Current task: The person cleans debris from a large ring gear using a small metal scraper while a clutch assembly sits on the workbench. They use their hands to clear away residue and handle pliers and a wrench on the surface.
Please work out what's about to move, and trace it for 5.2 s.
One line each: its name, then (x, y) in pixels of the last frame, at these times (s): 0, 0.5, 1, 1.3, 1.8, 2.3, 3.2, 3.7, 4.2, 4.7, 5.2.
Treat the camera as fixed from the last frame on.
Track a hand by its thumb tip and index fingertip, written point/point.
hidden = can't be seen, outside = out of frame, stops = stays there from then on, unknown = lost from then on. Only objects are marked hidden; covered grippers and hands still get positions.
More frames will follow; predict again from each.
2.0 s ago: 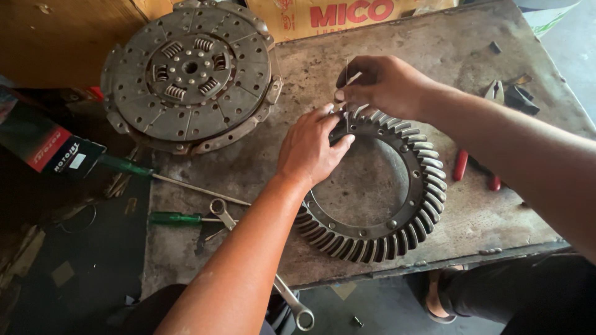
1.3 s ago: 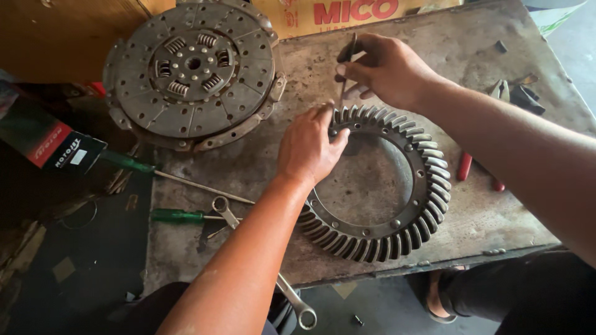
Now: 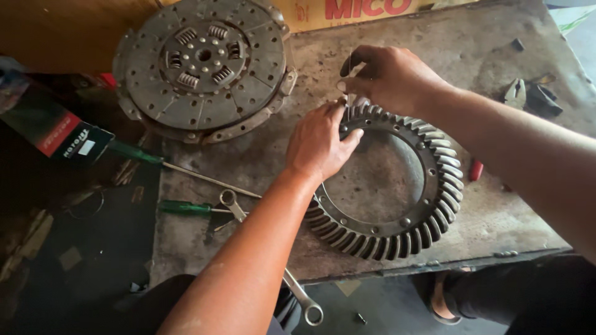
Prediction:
left hand: (358, 130)/(341, 99) (358, 132)/(341, 105) (359, 132)/(342, 108) (358, 131)/(342, 113) (351, 127)/(340, 109) stops

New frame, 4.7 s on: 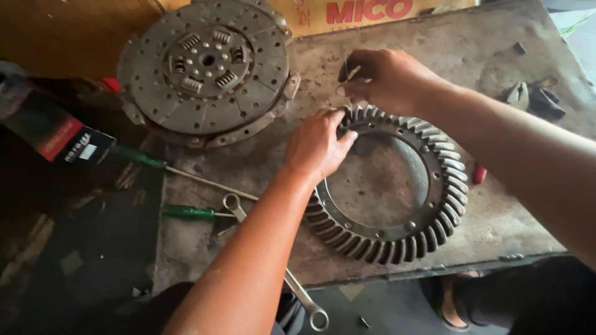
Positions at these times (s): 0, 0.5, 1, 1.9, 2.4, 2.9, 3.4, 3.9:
thin metal scraper blade: (348, 84) (351, 81) (352, 82) (344, 74) (342, 87) (343, 83) (338, 85) (331, 88)
left hand: (355, 131)/(344, 109) (356, 131)/(345, 108) (356, 131)/(346, 108) (357, 130)/(339, 117) (354, 130)/(338, 115) (354, 131)/(334, 118) (352, 132)/(336, 117) (349, 133)/(331, 118)
right hand: (347, 90)/(347, 79) (348, 85)/(353, 77) (351, 86)/(351, 78) (337, 83)/(335, 73) (336, 93)/(336, 86) (340, 94)/(338, 86) (336, 95)/(333, 82) (330, 96)/(326, 83)

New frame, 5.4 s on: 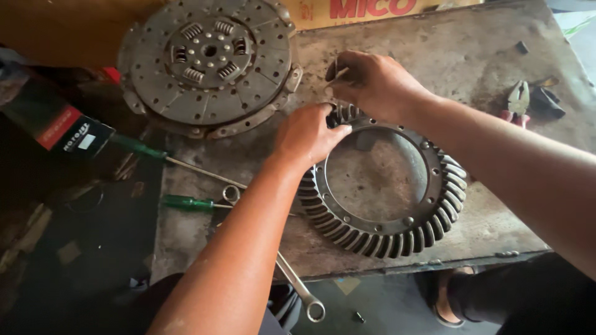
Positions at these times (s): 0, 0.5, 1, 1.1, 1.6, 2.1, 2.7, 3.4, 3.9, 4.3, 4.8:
thin metal scraper blade: (335, 82) (334, 84) (333, 86) (336, 86) (339, 83) (340, 83) (335, 83) (330, 86) (328, 85) (326, 89) (338, 89)
left hand: (352, 130)/(334, 109) (351, 131)/(335, 114) (350, 131)/(334, 115) (350, 131)/(335, 113) (350, 131)/(334, 114) (352, 130)/(337, 114) (350, 127)/(332, 107) (345, 131)/(330, 113) (344, 132)/(329, 114) (343, 110)/(332, 103) (340, 119)/(328, 111)

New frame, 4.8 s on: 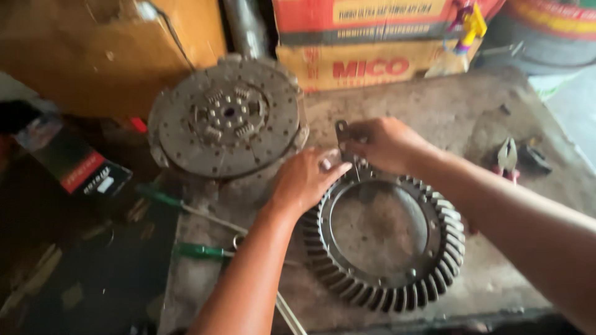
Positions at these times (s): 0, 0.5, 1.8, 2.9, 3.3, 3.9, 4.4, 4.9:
thin metal scraper blade: (345, 141) (334, 149) (332, 177) (359, 139) (316, 110) (323, 145) (328, 151) (330, 158)
dark crumpled rag: hidden (517, 207) (517, 207) (517, 207) (517, 224) (465, 131) (350, 161) (331, 202)
red-handled pliers: (507, 162) (507, 162) (507, 162) (507, 162) (507, 162) (463, 169) (455, 153) (455, 153)
left hand: (347, 168)/(336, 160) (329, 177)/(323, 179) (328, 183)/(329, 174) (351, 154)/(353, 160) (341, 132)/(346, 130) (338, 138)/(347, 149) (317, 125)/(333, 140) (337, 155)/(323, 167)
right hand: (346, 147)/(343, 137) (335, 155)/(340, 146) (338, 188)/(335, 191) (417, 130)/(415, 120) (518, 224)/(518, 198) (478, 111)/(460, 113) (355, 161)/(354, 148) (338, 209)/(339, 193)

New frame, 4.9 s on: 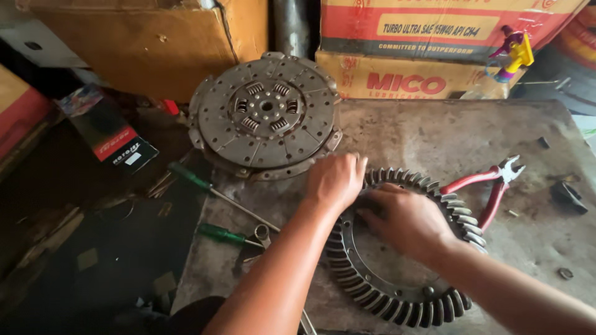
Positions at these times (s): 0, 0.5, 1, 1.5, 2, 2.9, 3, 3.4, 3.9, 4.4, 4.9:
thin metal scraper blade: (361, 162) (360, 168) (341, 163) (350, 164) (349, 168) (358, 165) (356, 167) (362, 143) (373, 148) (383, 153) (374, 152)
dark crumpled rag: (369, 205) (391, 205) (409, 205) (425, 205) (401, 190) (434, 298) (495, 291) (467, 163) (461, 155) stops
left hand: (368, 160)/(351, 170) (371, 186)/(347, 183) (358, 170)/(333, 178) (367, 186)/(340, 178) (368, 189)/(341, 179) (372, 186)/(344, 180) (375, 186)/(347, 179) (375, 143)/(367, 163) (379, 142)/(392, 146) (367, 176)/(354, 156) (366, 182)/(354, 176)
right hand: (364, 213)/(366, 198) (405, 290)/(375, 280) (380, 220)/(359, 208) (430, 216)/(429, 204) (418, 202)/(407, 184) (439, 308)/(452, 307) (491, 293)/(506, 275) (457, 187)/(451, 170) (366, 184)/(362, 187) (381, 156)/(383, 156) (369, 161)/(375, 158)

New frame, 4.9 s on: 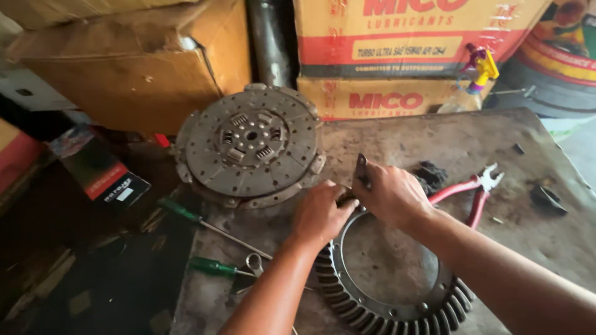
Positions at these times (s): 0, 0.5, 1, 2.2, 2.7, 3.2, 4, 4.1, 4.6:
right hand: (357, 182)/(364, 178) (360, 179)/(360, 172) (356, 171)/(351, 162) (355, 186)/(350, 173) stops

